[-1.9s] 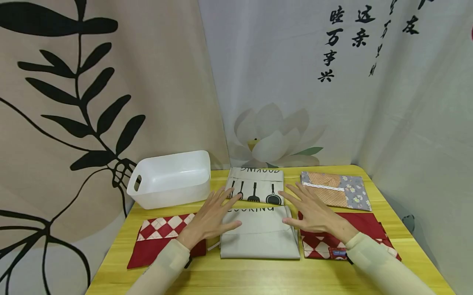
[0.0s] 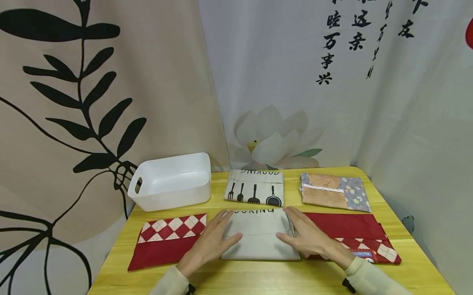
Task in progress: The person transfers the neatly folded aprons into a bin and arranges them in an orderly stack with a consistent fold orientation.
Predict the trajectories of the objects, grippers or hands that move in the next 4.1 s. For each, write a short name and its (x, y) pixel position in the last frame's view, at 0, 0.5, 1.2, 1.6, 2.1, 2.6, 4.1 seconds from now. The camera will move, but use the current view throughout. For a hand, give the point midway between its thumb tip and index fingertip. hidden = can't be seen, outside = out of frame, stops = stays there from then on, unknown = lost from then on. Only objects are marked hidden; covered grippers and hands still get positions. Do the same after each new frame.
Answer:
left hand: (233, 221) (230, 223) (226, 225) (223, 228) (219, 230) (219, 229) (222, 227)

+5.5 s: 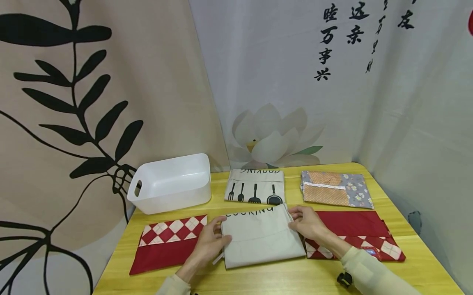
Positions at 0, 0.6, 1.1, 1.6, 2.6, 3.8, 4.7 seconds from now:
folded white apron with COOKING lettering: (261, 237) (257, 227) (253, 214) (246, 205) (229, 190) (200, 179) (183, 172)
left hand: (225, 226) (219, 215) (214, 205) (208, 195) (190, 182) (162, 172) (146, 169)
right hand: (284, 219) (282, 211) (279, 199) (275, 190) (257, 176) (228, 163) (211, 159)

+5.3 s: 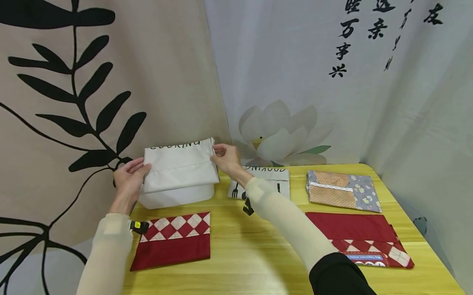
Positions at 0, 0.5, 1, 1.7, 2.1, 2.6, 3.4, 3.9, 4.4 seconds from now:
folded white apron with COOKING lettering: (180, 166) (173, 163) (169, 161) (170, 171) (181, 182) stops
left hand: (143, 160) (137, 158) (134, 157) (137, 170) (141, 166) (148, 162) (165, 163) (179, 165) (195, 165)
right hand: (207, 152) (200, 151) (196, 151) (196, 163) (193, 162) (190, 160) (196, 160) (208, 162) (227, 164)

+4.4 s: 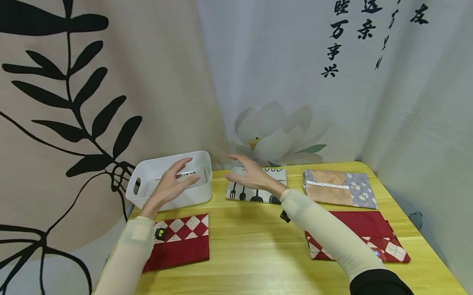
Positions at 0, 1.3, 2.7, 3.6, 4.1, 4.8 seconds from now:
left hand: (191, 167) (237, 171) (241, 180) (237, 181) (233, 186) (233, 189)
right hand: (224, 165) (265, 174) (277, 181) (277, 183) (280, 183) (284, 184)

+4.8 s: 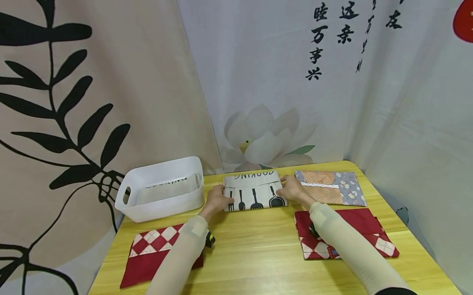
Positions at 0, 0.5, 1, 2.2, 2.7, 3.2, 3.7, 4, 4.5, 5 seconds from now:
folded white apron with black utensil print: (253, 191) (254, 191) (255, 191) (256, 186) (255, 182) (251, 179) (245, 178) (242, 177) (234, 176) (223, 176)
left hand: (225, 193) (224, 191) (225, 192) (225, 186) (222, 183) (217, 181) (211, 180) (207, 179) (199, 180) (188, 180)
right hand: (274, 186) (274, 184) (275, 184) (279, 180) (279, 176) (277, 173) (272, 171) (268, 170) (260, 170) (250, 168)

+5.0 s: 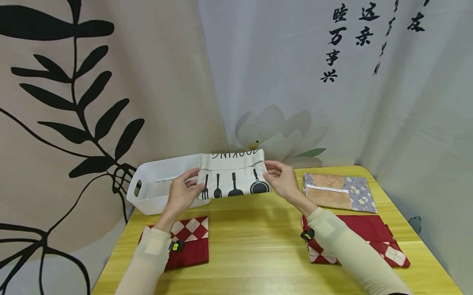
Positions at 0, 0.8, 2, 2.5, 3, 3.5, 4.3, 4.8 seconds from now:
folded white apron with black utensil print: (233, 175) (218, 171) (196, 169) (190, 169) (185, 169) (179, 170) (173, 172) (171, 173)
left hand: (198, 176) (183, 175) (163, 172) (157, 171) (153, 171) (146, 173) (141, 175) (138, 176)
right hand: (259, 168) (243, 165) (221, 161) (214, 161) (209, 162) (202, 163) (196, 164) (195, 165)

